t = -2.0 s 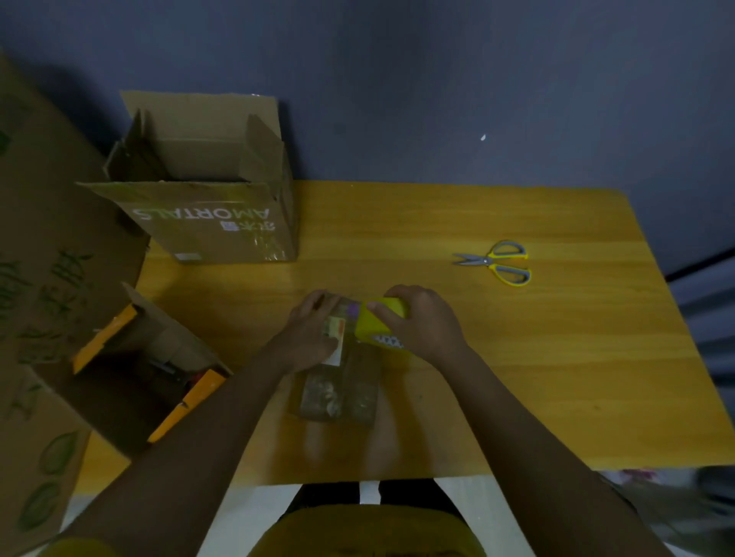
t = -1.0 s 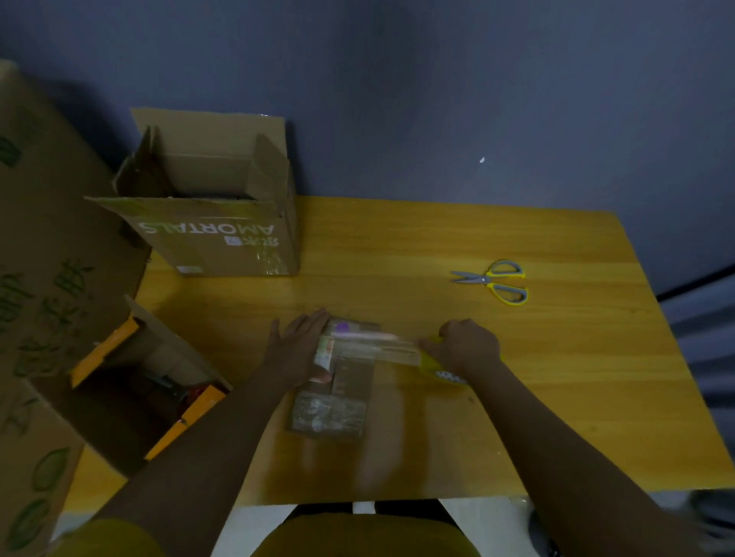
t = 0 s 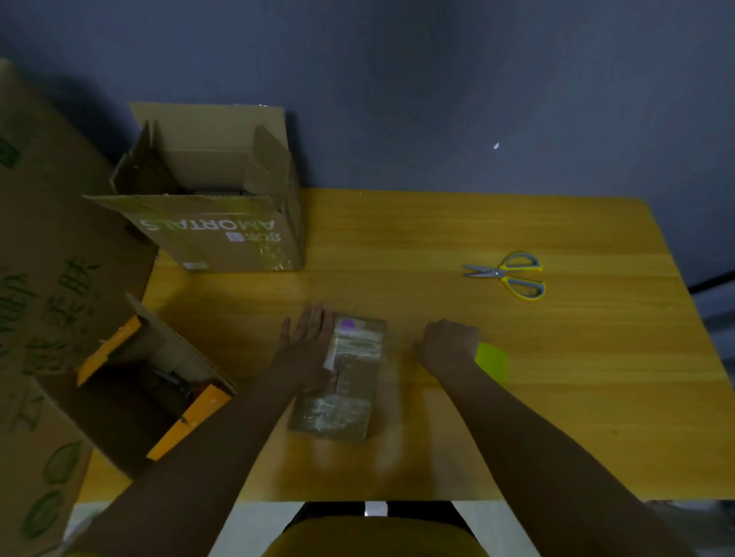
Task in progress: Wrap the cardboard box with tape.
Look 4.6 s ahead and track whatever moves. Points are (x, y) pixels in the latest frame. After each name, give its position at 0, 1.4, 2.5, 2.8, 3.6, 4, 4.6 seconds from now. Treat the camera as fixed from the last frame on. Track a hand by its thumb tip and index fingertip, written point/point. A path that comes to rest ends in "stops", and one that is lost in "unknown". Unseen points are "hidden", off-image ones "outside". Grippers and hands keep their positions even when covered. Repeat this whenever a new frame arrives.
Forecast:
small taped cardboard box: (340, 378) (357, 378) (372, 378) (399, 377) (397, 387) stops
yellow roll of packing tape: (465, 362) (471, 362) (487, 355) (482, 339) (471, 352) (473, 355) (504, 365)
left hand: (338, 366)/(329, 305) (373, 329)/(341, 297) (409, 358)/(387, 302) (417, 357)/(389, 306) (405, 375)/(402, 311) (406, 366)/(411, 307) (407, 367)/(407, 308)
right hand: (422, 335)/(433, 332) (429, 337)/(434, 338) (466, 332)/(493, 354) (459, 311)/(493, 330) (444, 318)/(472, 324) (444, 318)/(477, 324) (460, 334)/(496, 344)

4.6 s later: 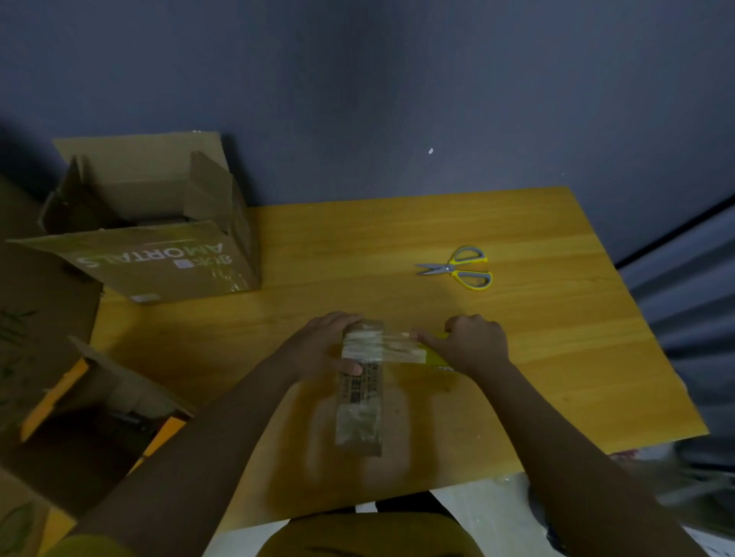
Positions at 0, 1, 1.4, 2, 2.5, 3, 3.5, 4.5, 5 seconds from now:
small taped cardboard box: (361, 387) (362, 384) (364, 385) (364, 385) (346, 383) (332, 379) (332, 381) (335, 381) (341, 377)
yellow roll of packing tape: (458, 353) (442, 357) (443, 356) (439, 356) (412, 343) (366, 329) (416, 339) (443, 347) (445, 347)
left hand: (368, 369)/(363, 312) (365, 371)/(367, 355) (387, 321)/(371, 333) (394, 343)/(367, 305) (355, 362)/(320, 313) (330, 370)/(309, 305) (331, 369)/(321, 315) (336, 373)/(321, 313) (350, 369)/(344, 331)
right hand: (415, 330)/(451, 335) (394, 334)/(424, 337) (394, 333)/(422, 333) (409, 335)/(431, 332) (399, 337)/(423, 344) (352, 318)/(373, 327) (383, 319)/(416, 331) (395, 335)/(408, 320) (403, 340)/(409, 331)

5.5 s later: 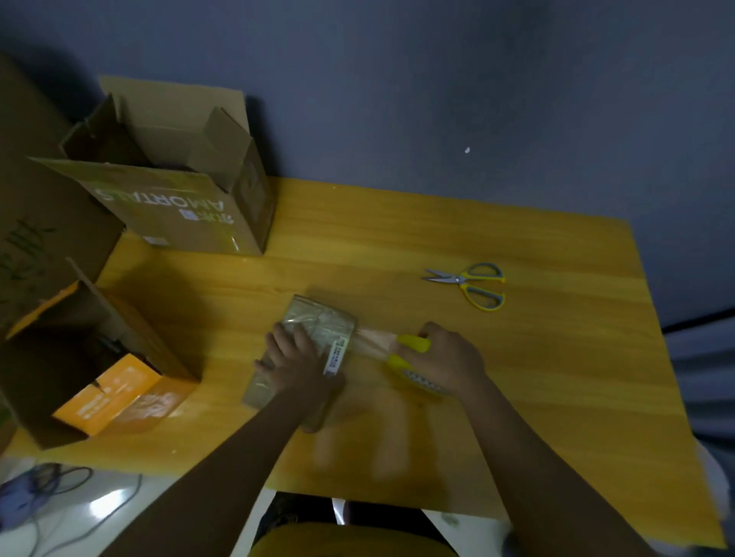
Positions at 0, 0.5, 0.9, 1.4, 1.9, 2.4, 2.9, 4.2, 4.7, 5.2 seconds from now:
small taped cardboard box: (304, 359) (329, 364) (310, 358) (307, 363) (328, 371) (313, 365) (298, 358) (265, 354) (277, 358) (280, 362)
yellow roll of packing tape: (424, 366) (418, 348) (377, 337) (380, 342) (426, 357) (438, 372) (414, 376) (335, 326) (314, 311) (319, 315)
left hand: (346, 372)/(291, 320) (343, 351)/(309, 324) (313, 350)/(297, 285) (331, 359)/(347, 291) (354, 367)/(369, 305) (336, 361)/(351, 298) (321, 355)/(338, 293) (268, 346)/(263, 278) (265, 352)/(263, 283) (271, 355)/(290, 296)
right hand: (392, 340)/(419, 337) (400, 319)/(414, 306) (354, 310)/(373, 302) (356, 315)/(377, 317) (388, 315)/(426, 330) (403, 322)/(439, 345) (384, 337)/(413, 342) (287, 307)/(321, 315) (287, 299)/(314, 303) (302, 293)/(327, 312)

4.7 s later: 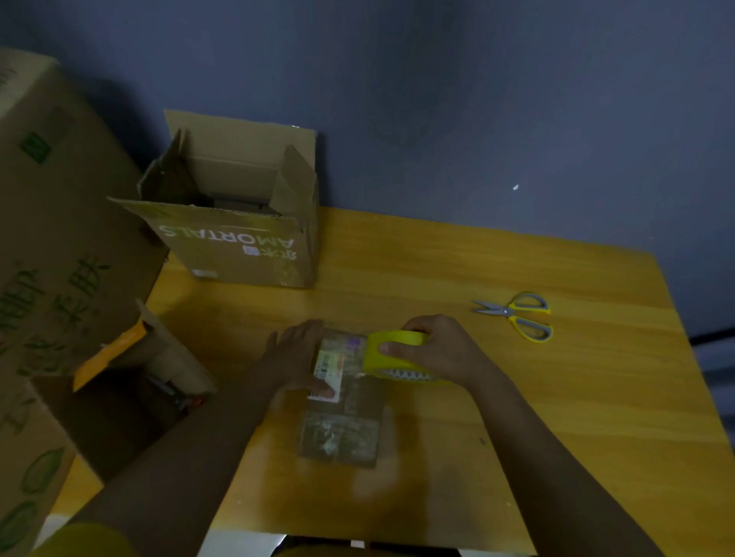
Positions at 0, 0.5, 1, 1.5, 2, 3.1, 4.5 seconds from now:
small taped cardboard box: (345, 397) (346, 402) (352, 401) (352, 401) (353, 401) (391, 331) (407, 324)
yellow roll of packing tape: (403, 356) (410, 360) (468, 384) (474, 386) (475, 385) (497, 417) (486, 365)
left hand: (334, 393)/(322, 318) (339, 395)/(352, 332) (345, 394)/(359, 330) (344, 396)/(360, 330) (391, 388)/(362, 324) (427, 367)/(394, 306) (413, 323)/(414, 302)
right hand: (378, 344)/(398, 346) (394, 339)/(412, 355) (429, 364)/(459, 357) (426, 360)/(455, 350) (445, 347)/(452, 342) (489, 397)/(497, 420) (481, 337)/(489, 369)

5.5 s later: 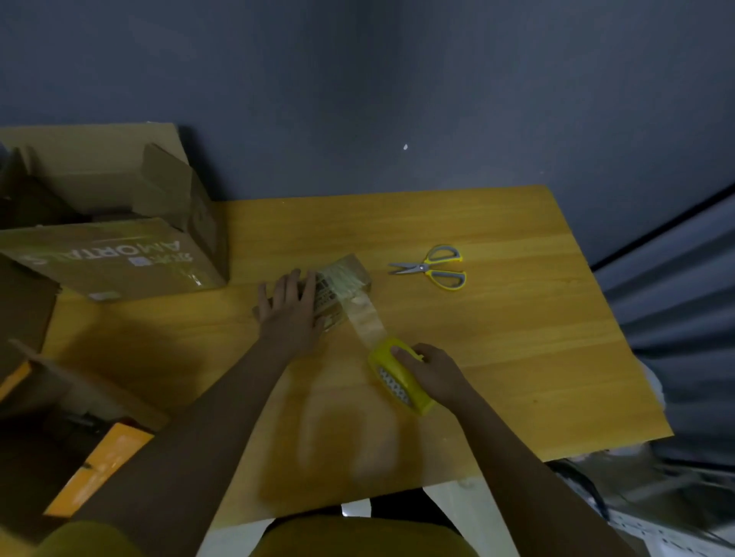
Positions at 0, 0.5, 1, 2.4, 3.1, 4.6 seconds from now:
yellow roll of packing tape: (401, 374) (404, 364) (404, 364) (412, 378) (413, 380) (422, 371)
yellow-handled scissors: (428, 268) (428, 268) (429, 267) (449, 321) (419, 322) (463, 304)
left hand: (328, 311)/(309, 264) (370, 331)/(362, 305) (373, 331)/(347, 340) (422, 372)/(415, 389) (424, 382)/(419, 384) (433, 365)/(420, 374)
right hand: (395, 345)/(404, 348) (431, 294)/(429, 282) (437, 286)/(438, 262) (444, 341)/(454, 328) (423, 343)/(430, 328) (458, 306)/(474, 290)

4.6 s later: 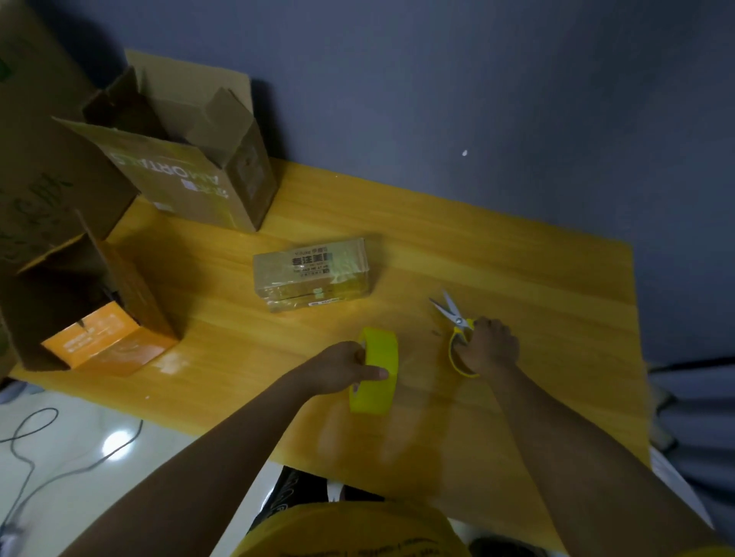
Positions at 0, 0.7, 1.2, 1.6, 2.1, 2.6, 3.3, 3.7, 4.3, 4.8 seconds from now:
yellow roll of packing tape: (373, 371) (524, 295) (542, 298) (515, 293) (503, 307) (501, 307) (478, 297) stops
yellow-handled scissors: (463, 331) (576, 349) stops
left hand: (387, 370)/(373, 374) (532, 322)/(531, 292) (543, 320)/(530, 308) (524, 319)/(515, 300) (495, 329)/(502, 304) (427, 285)/(434, 270) (321, 289)/(349, 242) stops
right hand: (456, 330)/(482, 322) (581, 341)/(590, 353) (574, 297)/(569, 293) (544, 290)/(545, 287) (520, 323)/(520, 313) (497, 295)/(501, 285) (345, 295)/(358, 286) (339, 294)/(344, 289) (349, 285)/(346, 287) (340, 300)/(355, 290)

